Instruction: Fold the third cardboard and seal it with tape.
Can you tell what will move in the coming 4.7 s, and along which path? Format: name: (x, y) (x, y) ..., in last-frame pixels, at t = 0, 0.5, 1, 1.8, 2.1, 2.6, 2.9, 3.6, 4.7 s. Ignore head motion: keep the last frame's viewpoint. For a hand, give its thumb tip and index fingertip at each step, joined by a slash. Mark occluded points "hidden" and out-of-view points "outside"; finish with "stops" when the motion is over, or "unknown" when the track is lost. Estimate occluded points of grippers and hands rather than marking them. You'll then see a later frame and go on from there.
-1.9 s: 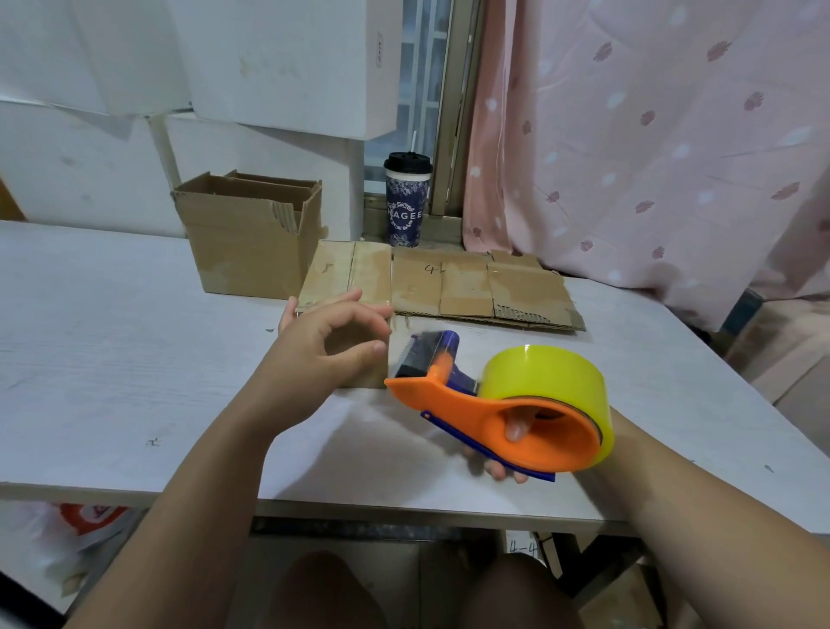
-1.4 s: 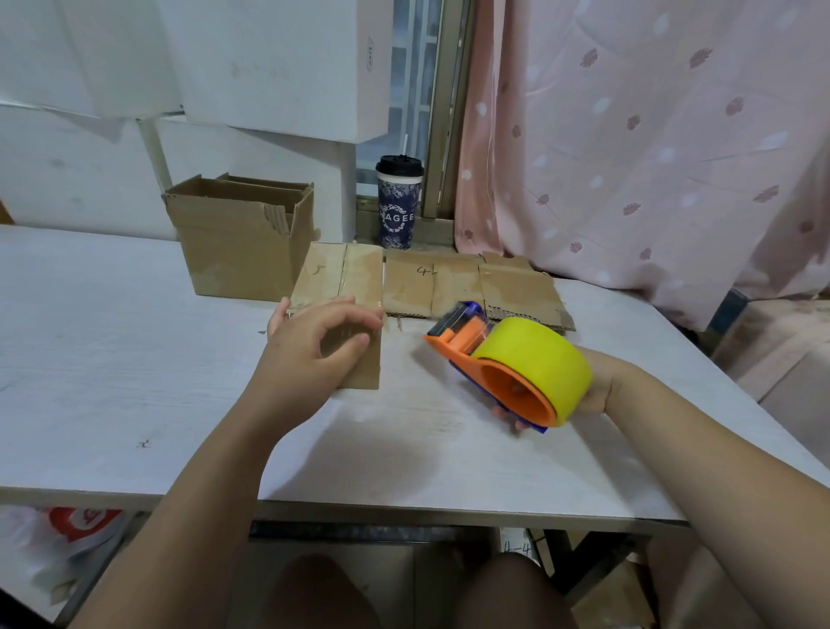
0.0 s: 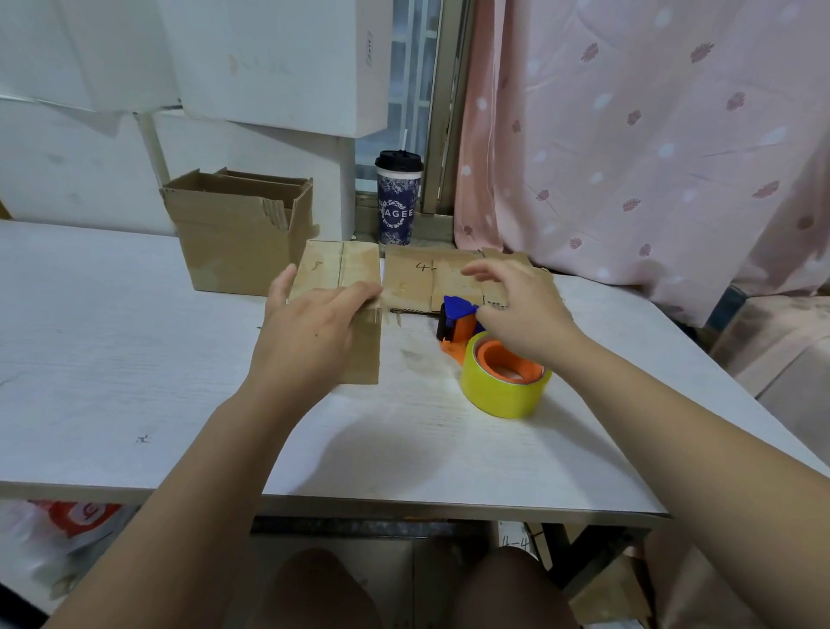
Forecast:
left hand: (341, 304)/(372, 285) (352, 297)/(371, 263) (351, 298)/(366, 243) (278, 312)/(289, 287) (286, 310)/(298, 283) (291, 317)/(305, 284) (286, 314)/(306, 282) (316, 305)/(323, 283) (294, 311)/(325, 290)
right hand: (486, 311)/(457, 272) (377, 376)/(383, 289) (402, 319)/(368, 273) (391, 321)/(356, 297) (384, 321)/(355, 295) (368, 321)/(355, 294) (362, 316)/(359, 286) (362, 313)/(354, 296) (377, 314)/(355, 300)

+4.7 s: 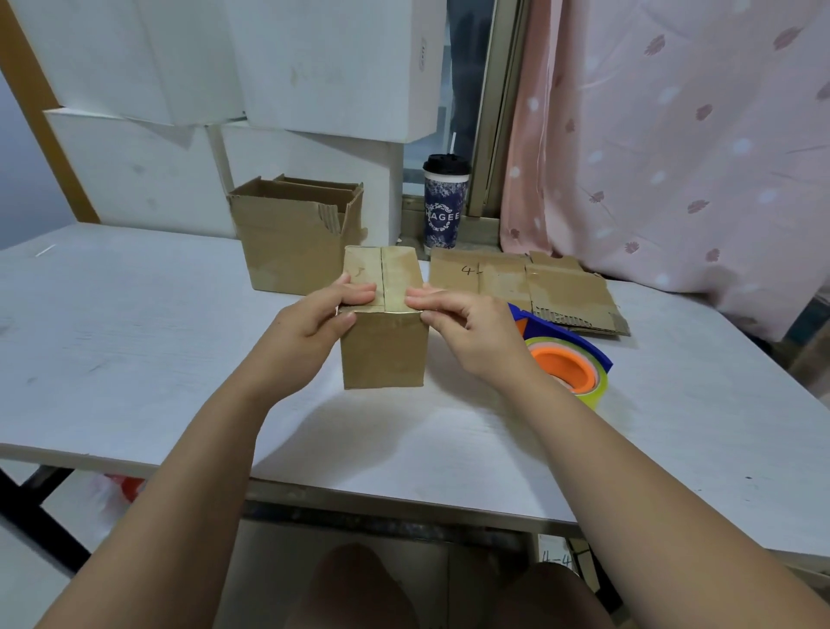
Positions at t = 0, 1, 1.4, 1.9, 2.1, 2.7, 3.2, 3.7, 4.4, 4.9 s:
small closed cardboard box: (384, 318) (328, 330) (352, 325) (393, 326) (400, 327) (399, 327) (401, 326) (409, 324) stops
orange and blue tape dispenser with yellow tape: (547, 399) (547, 399) (547, 399) (546, 371) outside (545, 369) (558, 378) (571, 378) (552, 361) (529, 269)
left hand: (346, 311)/(377, 292) (239, 297)/(259, 280) (315, 325)/(324, 289) (398, 375)/(390, 291) (397, 369)/(401, 293) (401, 364)/(403, 291) (433, 359)/(417, 290) (444, 361)/(418, 312) (451, 352)/(422, 303) (411, 325)/(410, 321)
right hand: (426, 317)/(405, 302) (393, 316)/(379, 287) (538, 326)/(505, 284) (498, 353)/(507, 319) (494, 408)/(505, 335) (497, 377)/(506, 297) (499, 364)/(522, 326) (566, 361)/(537, 316) (549, 372)/(538, 372) (513, 279)/(501, 267)

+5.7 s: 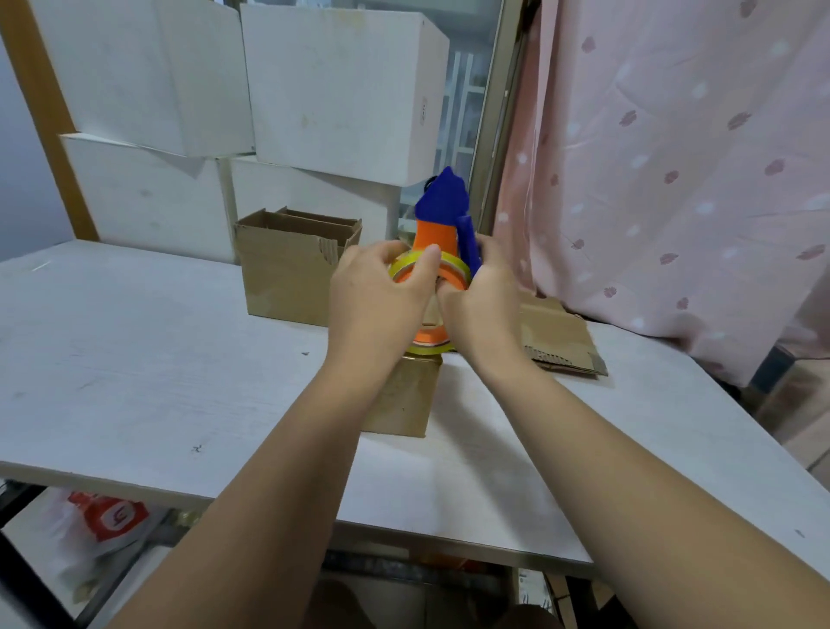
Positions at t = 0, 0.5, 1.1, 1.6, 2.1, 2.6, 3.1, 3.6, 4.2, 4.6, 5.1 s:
orange and blue tape dispenser with yellow tape: (437, 262) (417, 270) (441, 273) (413, 279) (416, 278) (416, 286) (425, 284) (419, 283) stops
left hand: (436, 241)/(414, 237) (346, 269)/(354, 265) (356, 321)/(374, 314) (338, 346)/(335, 338) (330, 344)/(336, 340) (338, 354)/(344, 347) (340, 351)/(348, 352) (345, 352)/(354, 364) (344, 355)/(324, 352) (373, 373)/(365, 343) (374, 342)/(374, 327)
right hand: (431, 272)/(453, 235) (426, 304)/(451, 239) (443, 312)/(447, 270) (427, 300)/(431, 255) (442, 311)/(446, 248) (439, 301)/(447, 247) (444, 315)/(453, 262) (440, 309)/(458, 260) (439, 310)/(453, 262) (439, 314)/(452, 262) (446, 317)/(457, 268)

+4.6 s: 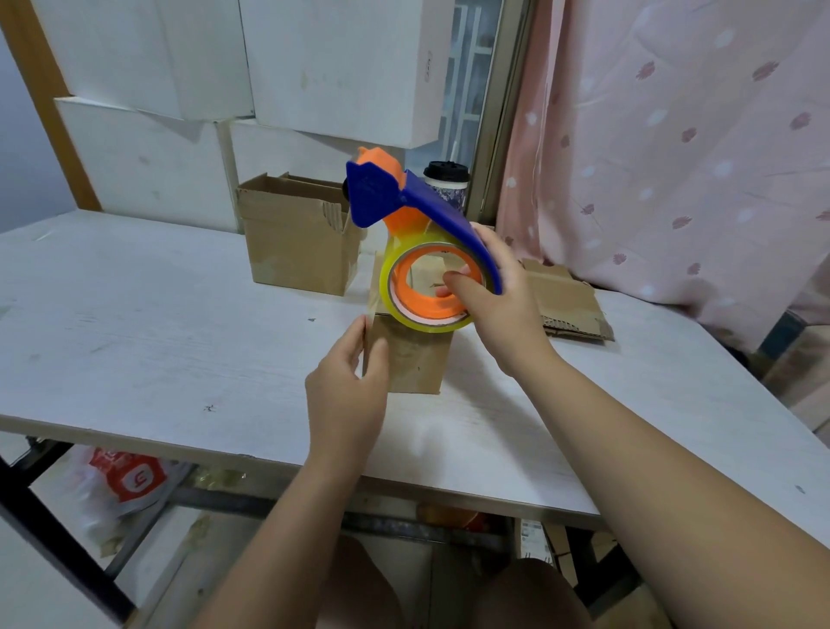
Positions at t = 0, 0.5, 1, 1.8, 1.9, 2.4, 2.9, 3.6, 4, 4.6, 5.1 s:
small closed cardboard box: (407, 340) (413, 339) (412, 338) (422, 340) (424, 340) (424, 336) (429, 333) (433, 322) stops
orange and blue tape dispenser with yellow tape: (423, 244) (423, 243) (417, 248) (412, 250) (407, 251) (466, 247) (467, 239) (510, 249) (527, 264) (528, 276) (524, 289)
left hand: (379, 334)/(371, 305) (380, 302)/(380, 289) (367, 309)/(375, 302) (388, 315)/(385, 320) (386, 316)/(384, 321) (379, 313)/(384, 323) (391, 321)/(385, 324) (394, 315)/(390, 312) (400, 315)/(392, 312) stops
right hand: (445, 274)/(458, 221) (452, 276)/(463, 228) (462, 282)/(497, 208) (438, 257)/(441, 178) (439, 255)/(439, 181) (453, 285)/(473, 248) (476, 270)/(483, 211) (546, 265)/(514, 217) (567, 276)/(529, 232) (558, 298)/(525, 250) (531, 312)/(534, 286)

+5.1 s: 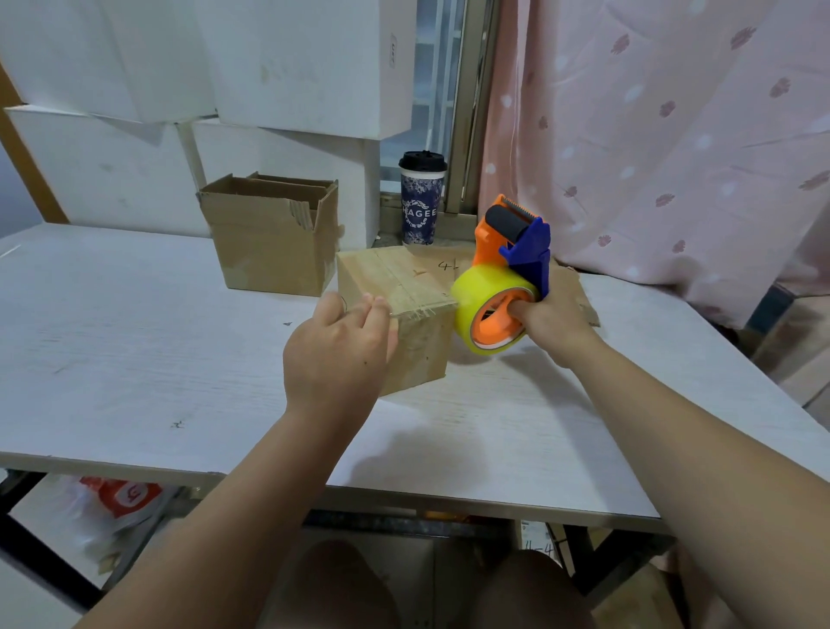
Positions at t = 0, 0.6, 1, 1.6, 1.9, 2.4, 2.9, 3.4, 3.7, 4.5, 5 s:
small closed cardboard box: (399, 319) (396, 314) (382, 308) (369, 310) (371, 309) (368, 309) (364, 310) stops
orange and blue tape dispenser with yellow tape: (502, 280) (493, 280) (476, 281) (470, 288) (469, 303) (469, 305) (456, 311) (457, 323) (475, 310) (486, 342) (505, 346)
left hand: (376, 318)/(364, 314) (372, 330)/(356, 326) (390, 321)/(368, 303) (388, 332)/(386, 300) (379, 332)/(385, 301) (405, 318)/(388, 313) (395, 320)/(374, 317) (395, 321)/(376, 316) (395, 325)/(378, 316) (388, 322)/(372, 315) (385, 320)/(368, 314)
right hand: (511, 303)/(510, 277) (502, 310)/(495, 288) (485, 311)/(479, 278) (473, 316)/(475, 275) (469, 329)/(475, 288) (472, 326)/(475, 286) (473, 334)/(479, 254) (479, 348)/(478, 265) (501, 334)/(488, 246) (518, 349)/(479, 274) (532, 344)/(487, 276)

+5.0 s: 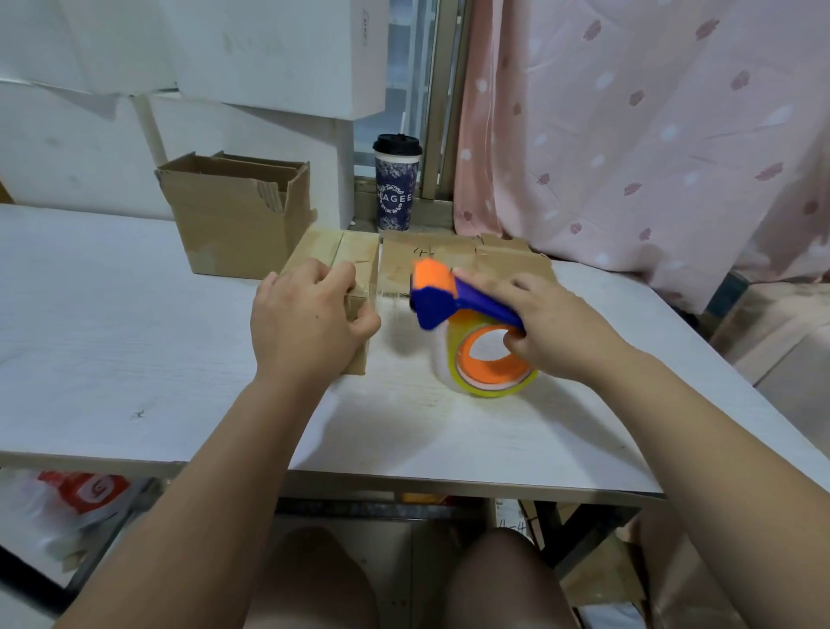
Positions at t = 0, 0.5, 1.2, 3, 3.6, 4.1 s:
small closed cardboard box: (332, 296) (332, 294) (330, 293) (348, 289) (346, 286) (329, 291)
orange and blue tape dispenser with yellow tape: (477, 329) (467, 343) (459, 333) (500, 370) (482, 334) (467, 338)
left hand: (357, 304)/(340, 298) (360, 329)/(341, 302) (374, 358)/(370, 296) (377, 310)/(362, 325) (391, 338)/(367, 345) (349, 313)/(362, 230)
right hand: (504, 328)/(460, 259) (491, 323)/(434, 273) (468, 291)/(390, 266) (511, 355)/(502, 350) (482, 343)/(473, 339) (473, 331)/(466, 321)

